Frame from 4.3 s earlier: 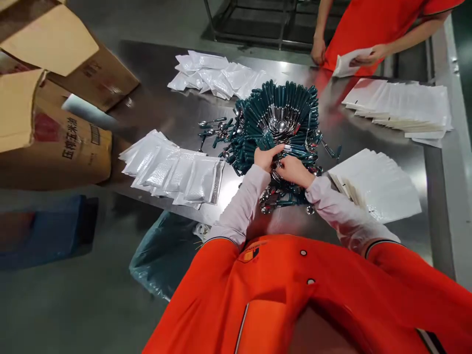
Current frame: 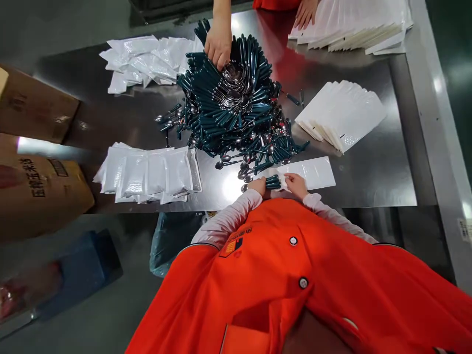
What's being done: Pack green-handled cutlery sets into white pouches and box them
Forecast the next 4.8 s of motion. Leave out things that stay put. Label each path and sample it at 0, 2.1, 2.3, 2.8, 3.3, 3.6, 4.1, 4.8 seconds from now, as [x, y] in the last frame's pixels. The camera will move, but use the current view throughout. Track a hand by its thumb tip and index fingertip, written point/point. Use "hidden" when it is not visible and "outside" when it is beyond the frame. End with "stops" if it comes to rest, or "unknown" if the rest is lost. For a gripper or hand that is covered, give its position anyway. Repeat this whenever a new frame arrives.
white padded pouch: [308, 174] [258, 189] [256, 190] [268, 186] [262, 182] [265, 189] [276, 186] [270, 182]
left hand: [268, 188]/[264, 183] [264, 185]/[268, 172] [254, 181]/[256, 178] [269, 169]/[269, 168] unknown
right hand: [286, 179]/[282, 176] [264, 197]/[258, 186] [267, 192]/[263, 183] [267, 175]/[267, 177] [266, 176]/[268, 179] [273, 185]/[270, 185] [288, 183]/[284, 185] [282, 165]/[278, 168]

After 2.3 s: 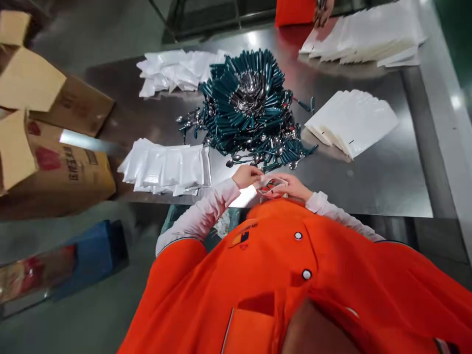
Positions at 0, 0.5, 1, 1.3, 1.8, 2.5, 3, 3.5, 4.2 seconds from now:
white padded pouch: [263, 190] [275, 187] [269, 182] [272, 190] [282, 187] [277, 183] [278, 179] [243, 174] [196, 167]
left hand: [261, 179]/[264, 178] [276, 169]/[276, 168] unknown
right hand: [273, 190]/[270, 182] [273, 174]/[274, 177] [272, 175]/[274, 179] [279, 183]/[277, 185] [293, 182]/[290, 184] [289, 166]/[285, 168] [279, 164]/[279, 163] [270, 173]/[271, 172] [242, 107]/[242, 104]

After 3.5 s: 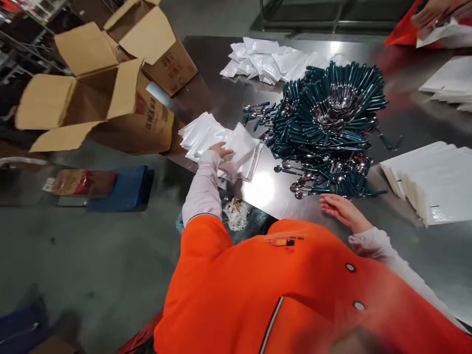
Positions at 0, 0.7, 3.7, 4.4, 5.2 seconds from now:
white padded pouch: [288, 184] [246, 158] stops
bundle of green-handled cutlery: hidden [328, 117] [319, 191] [346, 204] [335, 211]
white padded pouch: hidden hidden hidden [469, 192] [401, 223]
right hand: [323, 198]/[323, 196] [322, 119]/[322, 116] [350, 220]/[384, 182] [429, 198]/[424, 194] [361, 212]/[355, 211]

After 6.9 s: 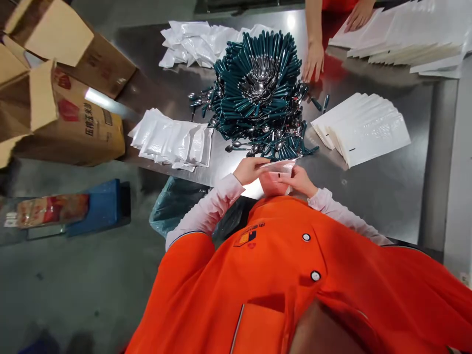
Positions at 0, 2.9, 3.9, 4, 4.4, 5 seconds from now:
white padded pouch: [275, 178] [170, 136] [184, 143] stops
left hand: [268, 170]/[272, 163] [161, 133]/[150, 134] [217, 160]/[221, 161] [218, 158]/[222, 159] [221, 157]/[225, 159] [224, 159]/[227, 159]
right hand: [275, 180]/[276, 168] [273, 160]/[275, 162] [245, 79]/[250, 69] [245, 80]/[251, 67] [242, 81]/[251, 67] [244, 80]/[252, 72]

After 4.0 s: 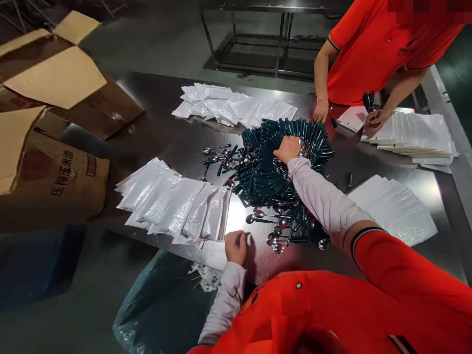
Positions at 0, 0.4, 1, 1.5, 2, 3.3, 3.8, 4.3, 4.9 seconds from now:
bundle of green-handled cutlery: [287, 152] [286, 151] [286, 153] [284, 154] [310, 131] [366, 282] [368, 282] [312, 264] [309, 247]
green-handled spoon: hidden hidden hidden hidden hidden hidden hidden [334, 245] [355, 261]
left hand: [243, 235]/[246, 235] [245, 232]/[247, 232] [247, 232]/[249, 231] [248, 233]/[250, 232] [264, 215]/[262, 210] unknown
right hand: [277, 152]/[284, 142] [274, 152]/[283, 142] [277, 152]/[285, 145] [274, 151]/[281, 145] [296, 127]/[295, 127] [356, 292]/[353, 277] [351, 293]/[352, 274] [328, 253]/[324, 238] [361, 253]/[356, 245]

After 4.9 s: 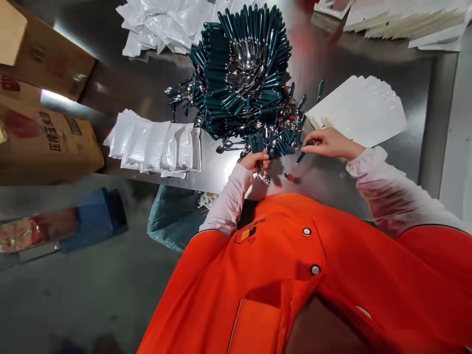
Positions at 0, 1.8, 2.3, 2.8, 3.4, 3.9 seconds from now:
bundle of green-handled cutlery: [259, 157] [285, 166] hidden hidden [264, 155] hidden
white padded pouch: hidden [322, 165] [309, 145] [332, 142] [326, 156] [289, 182]
left hand: [270, 158]/[264, 155] [283, 175]/[284, 169] unknown
right hand: [300, 151]/[302, 149] [299, 170]/[295, 172] [288, 168]/[286, 166] [289, 164]/[285, 151] [286, 159]/[284, 146] [271, 171]/[270, 160]

